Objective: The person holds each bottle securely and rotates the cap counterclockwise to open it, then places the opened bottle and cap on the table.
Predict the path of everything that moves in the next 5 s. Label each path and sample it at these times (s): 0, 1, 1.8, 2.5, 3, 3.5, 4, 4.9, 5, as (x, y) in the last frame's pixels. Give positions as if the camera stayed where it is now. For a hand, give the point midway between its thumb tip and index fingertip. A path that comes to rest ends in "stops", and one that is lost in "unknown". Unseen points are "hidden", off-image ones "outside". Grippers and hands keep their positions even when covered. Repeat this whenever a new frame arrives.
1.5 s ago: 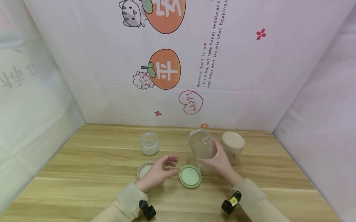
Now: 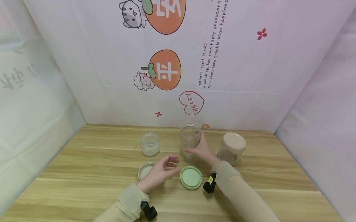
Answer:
wide clear glass jar: (230, 153) (230, 153) (230, 153) (230, 153) (232, 153) (230, 152) (226, 158) (228, 170) (227, 172)
large beige jar lid: (234, 142) (234, 142) (234, 142) (234, 142) (235, 141) (233, 141) (226, 146) (216, 163) (216, 164)
left hand: (182, 164) (184, 161) (192, 160) (197, 159) (204, 156) (207, 153) (208, 154) (214, 162) (215, 164)
right hand: (193, 140) (190, 137) (216, 152) (239, 161) (239, 151) (235, 149) (229, 154) (225, 169) (225, 170)

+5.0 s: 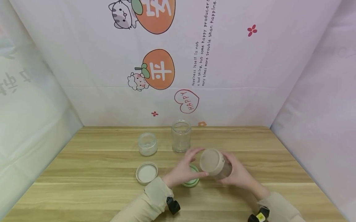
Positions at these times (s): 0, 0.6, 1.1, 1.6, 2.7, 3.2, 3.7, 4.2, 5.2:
wide clear glass jar: (221, 168) (219, 173) (218, 173) (218, 174) (215, 171) stops
large beige jar lid: (211, 162) (208, 169) (206, 170) (205, 170) (203, 167) (203, 171) stops
left hand: (210, 161) (216, 173) (214, 174) (214, 174) (211, 167) (209, 176) (208, 178) (209, 174) (209, 166)
right hand: (221, 167) (220, 171) (218, 172) (217, 173) stops

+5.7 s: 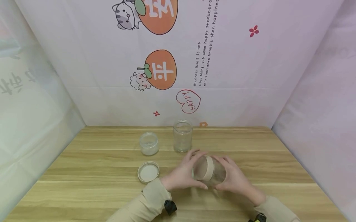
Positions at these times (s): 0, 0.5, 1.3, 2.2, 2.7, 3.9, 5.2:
left hand: (211, 169) (210, 177) (210, 174) (210, 171) (210, 169) (207, 164) (209, 176)

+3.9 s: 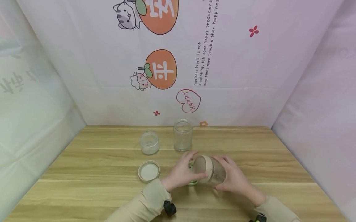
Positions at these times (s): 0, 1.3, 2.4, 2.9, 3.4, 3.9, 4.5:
left hand: (207, 163) (209, 175) (209, 172) (209, 168) (207, 165) (207, 163) (209, 172)

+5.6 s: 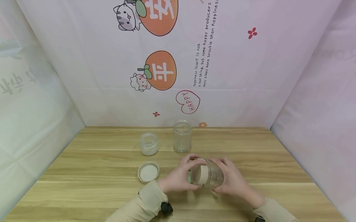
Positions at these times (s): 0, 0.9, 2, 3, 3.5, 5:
wide clear glass jar: (214, 175) (218, 171) (243, 166) (265, 164) (264, 164) hidden
large beige jar lid: (199, 173) (200, 174) (207, 174) (227, 175) (232, 176) (229, 175)
left hand: (207, 176) (207, 174) (213, 173) (232, 173) (236, 174) (232, 172)
right hand: (215, 174) (221, 172) (247, 167) (270, 163) (270, 164) unknown

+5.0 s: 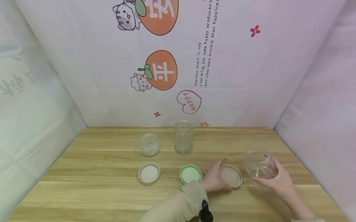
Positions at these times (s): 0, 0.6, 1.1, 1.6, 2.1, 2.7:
wide clear glass jar: hidden (257, 164) (250, 159) (238, 151) (226, 145) (217, 143)
left hand: (234, 173) (225, 165) (213, 162) (192, 156) (179, 156) (170, 157)

